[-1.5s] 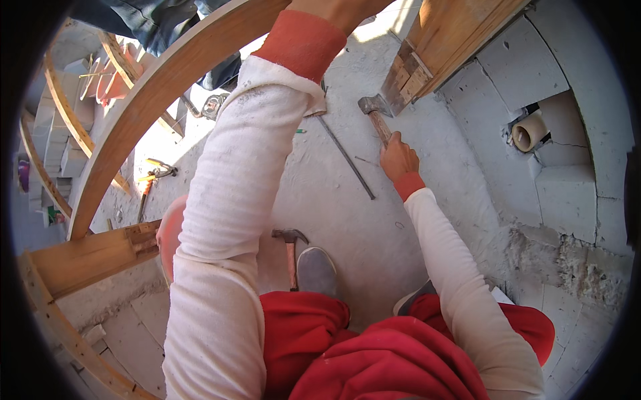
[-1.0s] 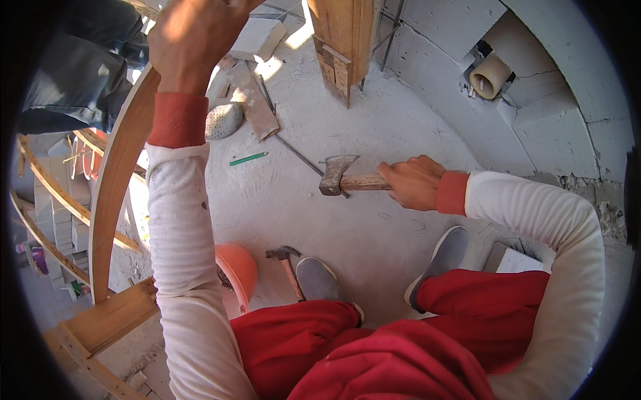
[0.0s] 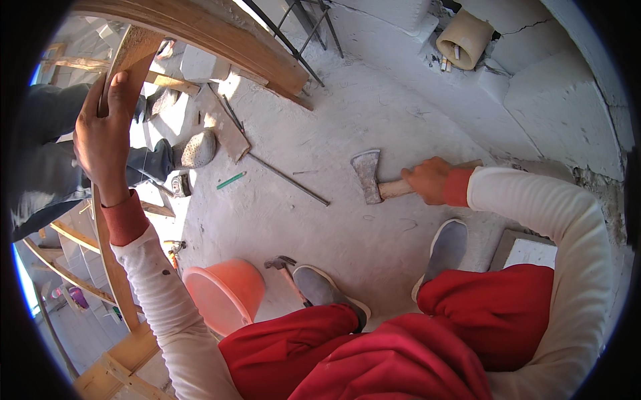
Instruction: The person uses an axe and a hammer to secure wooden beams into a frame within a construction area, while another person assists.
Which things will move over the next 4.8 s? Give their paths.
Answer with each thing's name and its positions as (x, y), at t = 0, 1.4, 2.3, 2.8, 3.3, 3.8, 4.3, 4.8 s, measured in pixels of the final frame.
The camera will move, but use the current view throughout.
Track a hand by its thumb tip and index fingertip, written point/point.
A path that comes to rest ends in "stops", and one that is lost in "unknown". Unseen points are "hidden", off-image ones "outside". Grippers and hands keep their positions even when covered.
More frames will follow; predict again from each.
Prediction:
axe with wooden handle: (397, 187) (278, 148) (287, 136) (285, 121) (279, 122) (282, 156) (290, 149) (312, 125)
left hand: (119, 73)/(109, 74) (123, 69)/(114, 91) (126, 67)/(117, 88) (125, 63)/(116, 85) (124, 67)/(115, 88) (129, 66)/(117, 85) (125, 67)/(111, 88) (131, 54)/(122, 73)
right hand: (426, 188)/(416, 178) (296, 160)/(301, 147) (296, 154)/(304, 143) (293, 138)/(301, 128) (292, 143)/(297, 134) (303, 171)/(303, 156) (311, 161)/(313, 148) (323, 147)/(327, 132)

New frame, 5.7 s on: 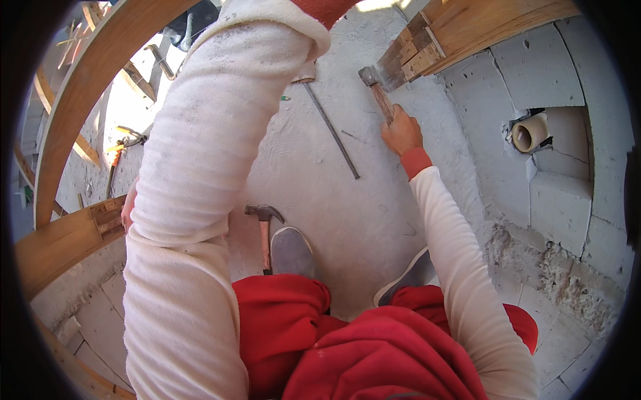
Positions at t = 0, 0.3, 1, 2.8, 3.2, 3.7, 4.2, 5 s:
axe with wooden handle: (383, 101) (382, 100) (364, 99) (377, 111) (379, 122) (434, 121) (419, 109) (428, 123)
right hand: (387, 123)/(393, 115) (381, 122)/(386, 113) (369, 120)/(376, 110) (383, 130)/(385, 122) (387, 148)/(387, 140) (434, 147)/(432, 145) (421, 132)/(422, 129) (424, 134)/(423, 133)

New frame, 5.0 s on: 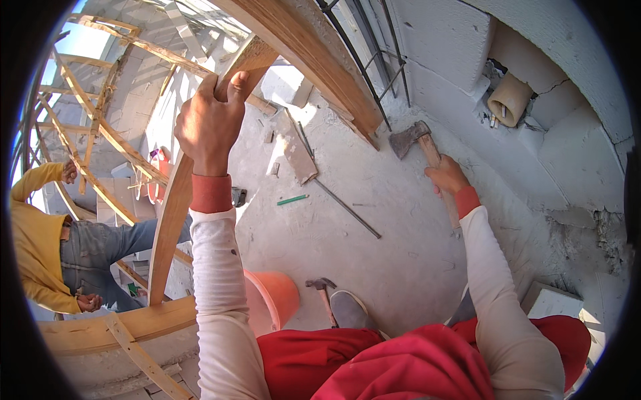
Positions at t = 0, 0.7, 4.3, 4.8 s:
left hand: (243, 76)/(220, 92) (256, 65)/(236, 75) (367, 143)/(357, 138) (359, 142)/(349, 138)
right hand: (429, 170)/(434, 168) (438, 180)/(450, 165) unknown

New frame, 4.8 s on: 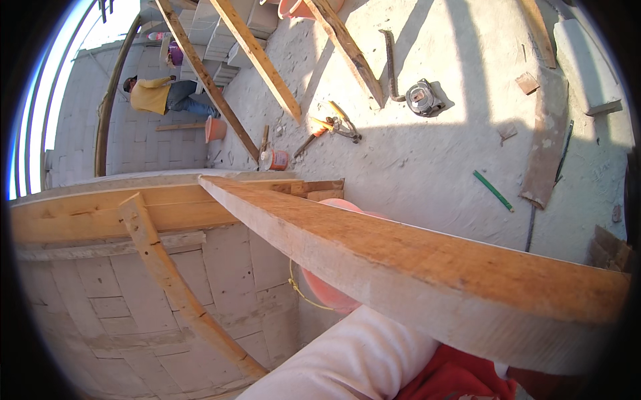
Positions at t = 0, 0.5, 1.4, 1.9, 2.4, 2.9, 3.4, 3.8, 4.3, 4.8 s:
axe with wooden handle: hidden hidden (580, 325) (576, 318) (576, 318) (566, 339) stops
thin metal chisel rod: (530, 230) (530, 230) (530, 230) (530, 230) (530, 230) (530, 230) (508, 335) (526, 355) (532, 312) (559, 306)
right hand: (612, 247)/(616, 255) (611, 248)/(615, 253) (603, 261)/(605, 259) (583, 312)/(587, 313) (569, 317)/(579, 318) (524, 286)/(534, 288) (515, 317)/(510, 319) (535, 321)/(524, 329) (534, 286)/(524, 293) (561, 279)/(550, 287)

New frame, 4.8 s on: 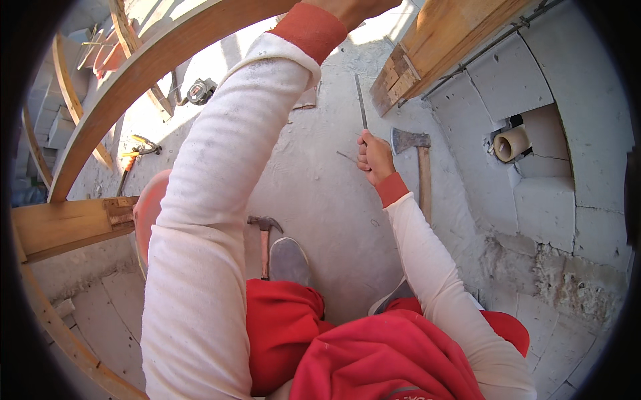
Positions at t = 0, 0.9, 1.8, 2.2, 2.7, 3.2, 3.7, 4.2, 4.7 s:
thin metal chisel rod: (365, 122) (447, 151) (408, 141) (405, 134) (396, 128) (392, 128) (392, 146) (361, 195) (352, 209)
right hand: (365, 132)/(362, 143) (447, 173)/(442, 172) (412, 167)/(408, 165) (410, 156)/(406, 156) (402, 146)/(399, 147) (397, 145)/(395, 149) (400, 177)/(398, 179) (375, 229)/(374, 224) (448, 137)/(452, 115)

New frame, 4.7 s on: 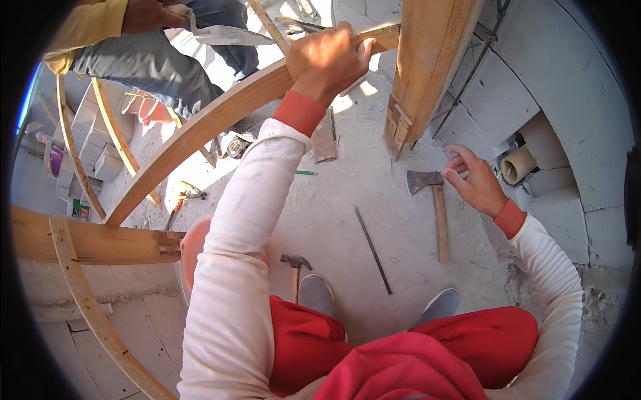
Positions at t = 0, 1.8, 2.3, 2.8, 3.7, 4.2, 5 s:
left hand: (369, 43)/(340, 45) (375, 49)/(362, 50) unknown
right hand: (445, 173)/(448, 151) (432, 96)/(454, 76) unknown

